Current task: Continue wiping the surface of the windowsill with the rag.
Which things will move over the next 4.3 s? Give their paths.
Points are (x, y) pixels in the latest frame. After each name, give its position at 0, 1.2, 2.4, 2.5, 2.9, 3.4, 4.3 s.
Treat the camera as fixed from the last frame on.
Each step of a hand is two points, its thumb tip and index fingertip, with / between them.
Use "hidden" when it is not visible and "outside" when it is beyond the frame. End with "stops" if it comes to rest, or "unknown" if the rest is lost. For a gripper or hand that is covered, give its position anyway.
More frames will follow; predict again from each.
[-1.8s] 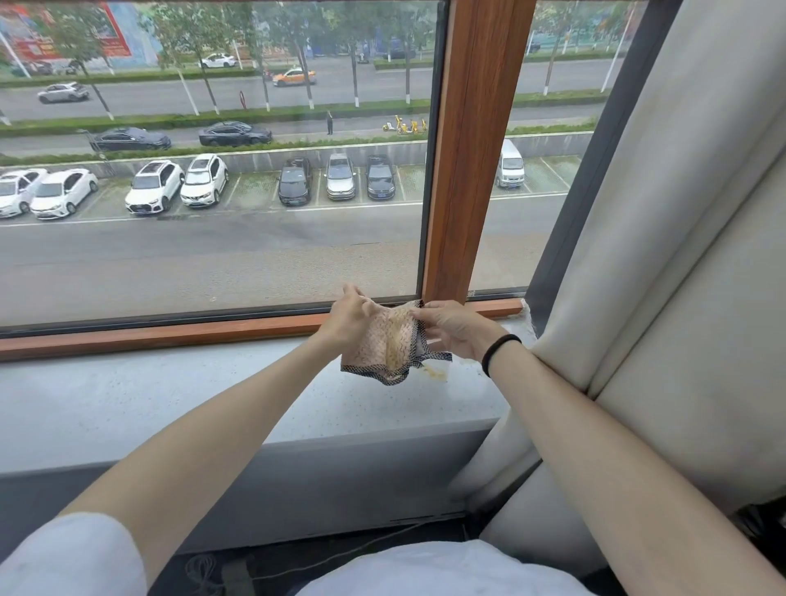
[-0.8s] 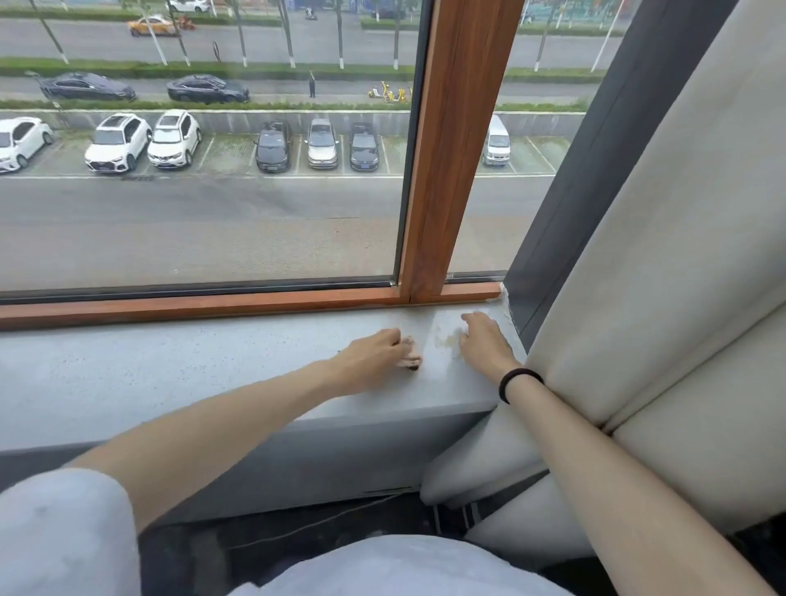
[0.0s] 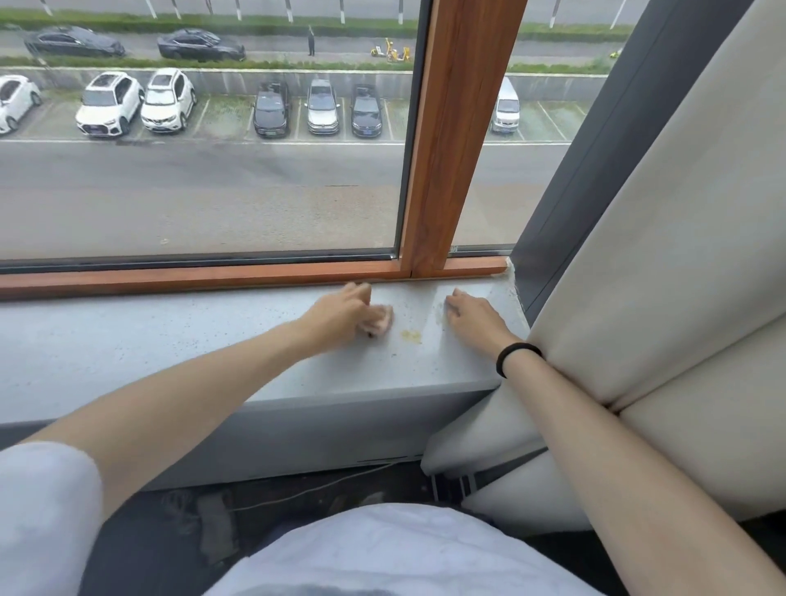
beige rag with dark patterned edge: (377, 321) (389, 292) (410, 303) (406, 322) (404, 337) (406, 318) (403, 359)
left hand: (358, 318)/(378, 319) (368, 292)/(392, 285) (386, 304)/(412, 300) (382, 315)/(412, 316) (388, 331)/(415, 331) (385, 315)/(411, 314) (396, 350)/(416, 348)
right hand: (459, 307)/(458, 320) (468, 315)/(455, 313) (469, 314)/(456, 311) (469, 315)/(455, 315) (458, 315)/(456, 321) (437, 333)/(450, 308) (434, 345)/(449, 307)

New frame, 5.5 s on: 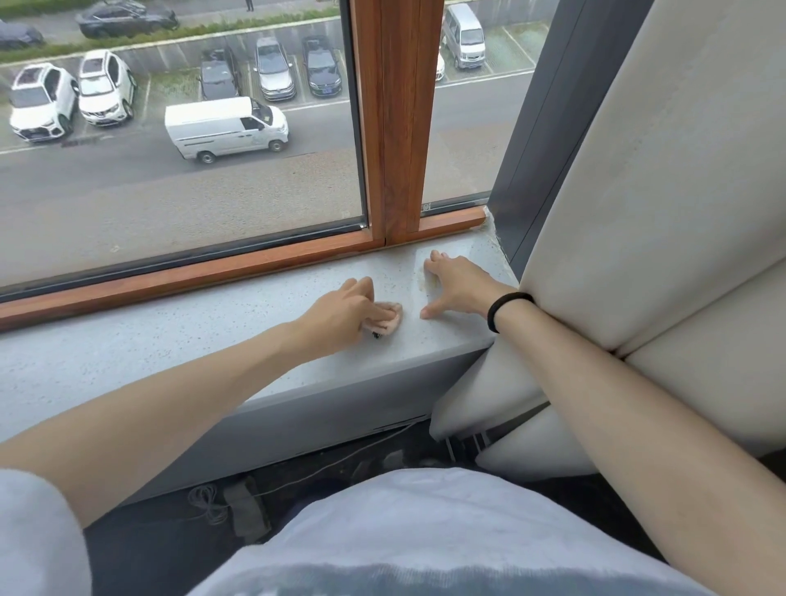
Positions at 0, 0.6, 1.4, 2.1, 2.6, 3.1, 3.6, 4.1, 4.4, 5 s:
beige rag with dark patterned edge: (383, 320) (387, 318) (389, 300) (390, 305) (379, 320) (382, 292) (374, 288) (384, 331) (363, 304) (398, 349)
left hand: (363, 314)/(395, 306) (375, 317)/(393, 313) (379, 294)/(384, 301) (378, 300)/(381, 313) (364, 316)/(382, 322) (374, 286)/(386, 293) (362, 286)/(379, 291) (357, 338)/(382, 329) (338, 312)/(360, 303) (370, 358)/(395, 337)

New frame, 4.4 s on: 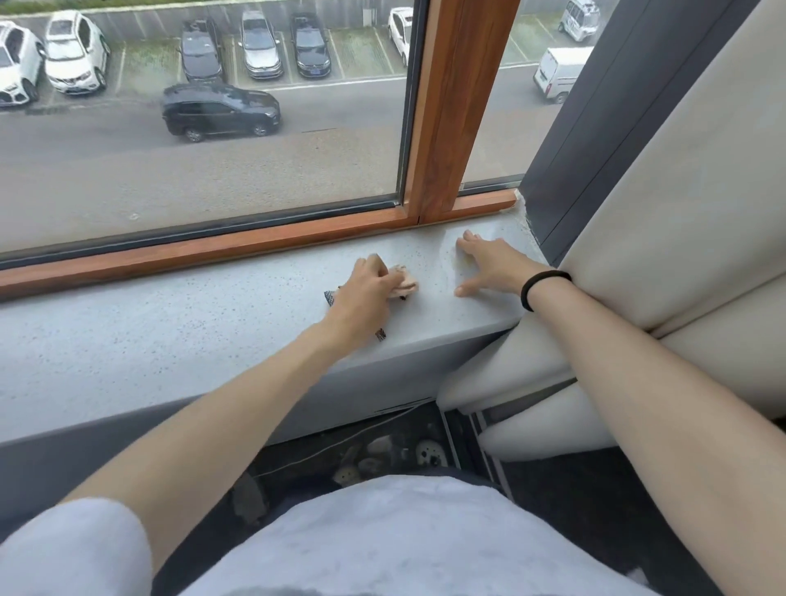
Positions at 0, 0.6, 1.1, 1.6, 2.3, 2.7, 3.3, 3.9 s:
beige rag with dark patterned edge: (400, 286) (437, 331) (417, 310) (457, 300) (481, 298) (470, 288) (466, 254) (458, 292)
left hand: (376, 293)/(396, 286) (409, 339)/(433, 319) (408, 316)/(420, 311) (439, 305)/(454, 296) (482, 305)/(484, 300) (456, 288)/(454, 290) (437, 251)/(453, 259) (442, 280)/(451, 288)
right hand: (455, 289)/(463, 247) (449, 293)/(458, 254) (451, 288)/(467, 230) (521, 281)/(525, 278) (514, 323)/(516, 260) stops

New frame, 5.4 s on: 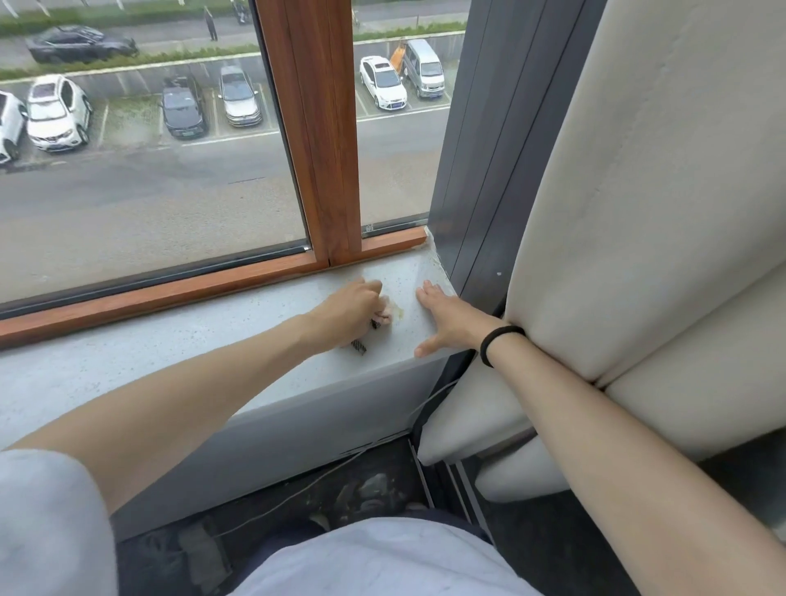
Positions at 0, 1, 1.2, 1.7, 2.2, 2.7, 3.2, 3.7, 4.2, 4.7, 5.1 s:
beige rag with dark patterned edge: (379, 313) (349, 296) (366, 312) (355, 306) (368, 298) (379, 309) (369, 322) (371, 294) (372, 315) (364, 295) (368, 275)
left hand: (369, 305)/(366, 319) (330, 289)/(340, 300) (343, 309)/(351, 319) (336, 306)/(345, 315) (352, 288)/(360, 297) (364, 303)/(367, 315) (357, 319)/(364, 320) (352, 291)/(358, 304) (358, 315)/(372, 319) (345, 292)/(366, 292) (341, 279)/(367, 254)

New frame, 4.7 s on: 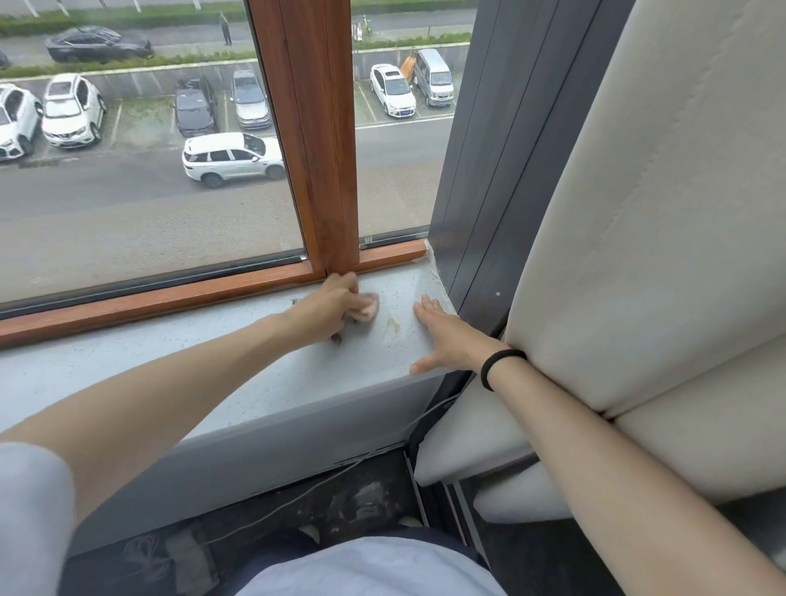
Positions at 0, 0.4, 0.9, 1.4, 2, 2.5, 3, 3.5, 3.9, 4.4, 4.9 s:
beige rag with dark patterned edge: (362, 308) (368, 288) (369, 291) (369, 336) (389, 388) (382, 356) (385, 322) (378, 294) (401, 306) (404, 316) (399, 317)
left hand: (343, 304)/(365, 305) (339, 292)/(367, 266) (343, 290)/(361, 286) (347, 343)/(368, 333) (364, 386)/(394, 393) (377, 357)/(391, 321) (396, 345)/(396, 306) (372, 312)/(380, 277) (400, 321)/(401, 294) (403, 333)/(397, 311) (391, 331)/(393, 308)
right hand: (408, 371)/(416, 296) (407, 371)/(416, 295) (409, 371)/(416, 297) (410, 371)/(418, 298) (431, 313)/(422, 307) (421, 342)/(398, 338) (399, 347)/(396, 317) (415, 367)/(423, 324) stops

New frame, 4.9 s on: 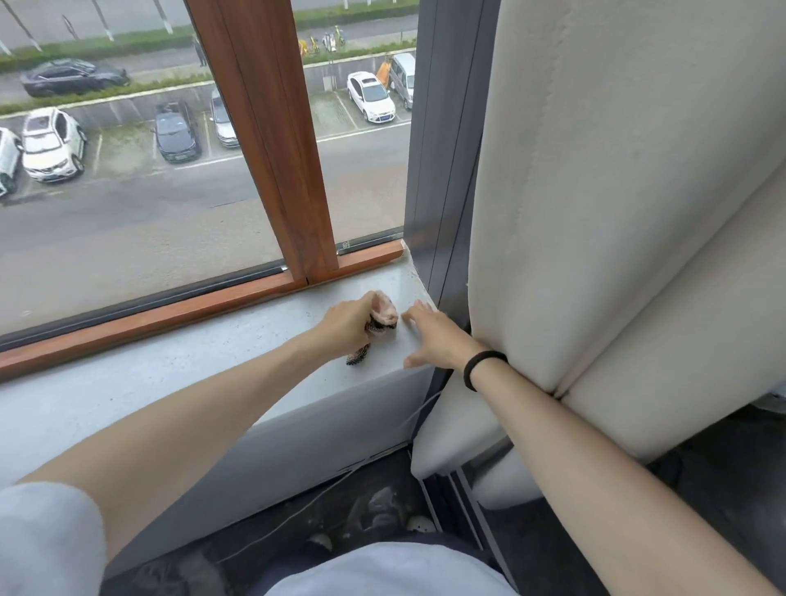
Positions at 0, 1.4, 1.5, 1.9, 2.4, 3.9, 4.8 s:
beige rag with dark patterned edge: (381, 317) (382, 312) (391, 343) (391, 338) (374, 326) (375, 359) (381, 273)
left hand: (374, 331)/(375, 308) (351, 328)/(375, 305) (346, 361)/(385, 342) (351, 348)/(387, 339) (340, 334)/(372, 324) (352, 371)/(374, 355) (346, 303)/(366, 299)
right hand: (401, 365)/(404, 319) (402, 362)/(412, 296) (400, 362)/(411, 297) (400, 363)/(407, 301) (400, 361)/(407, 298) (399, 363)/(408, 310) (401, 363)/(407, 303)

